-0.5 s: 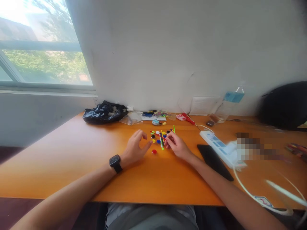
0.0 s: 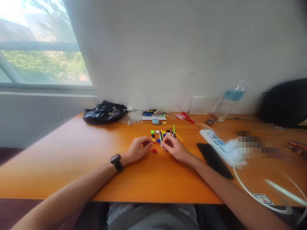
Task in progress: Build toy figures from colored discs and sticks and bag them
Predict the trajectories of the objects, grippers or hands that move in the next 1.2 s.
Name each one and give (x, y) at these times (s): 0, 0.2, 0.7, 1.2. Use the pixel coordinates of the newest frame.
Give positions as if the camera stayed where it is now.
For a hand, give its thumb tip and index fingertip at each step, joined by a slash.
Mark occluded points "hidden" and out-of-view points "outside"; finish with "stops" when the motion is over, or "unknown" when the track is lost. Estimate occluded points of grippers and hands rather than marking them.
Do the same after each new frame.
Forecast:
thin orange-red stick: (150, 142) (157, 144) (158, 150) (158, 150)
left hand: (154, 143)/(154, 146) (155, 145)/(155, 147) (155, 151)/(155, 152) (156, 151)/(154, 153)
right hand: (161, 143)/(165, 145) (160, 146)/(162, 146) (160, 149)/(161, 150) (160, 150)/(162, 152)

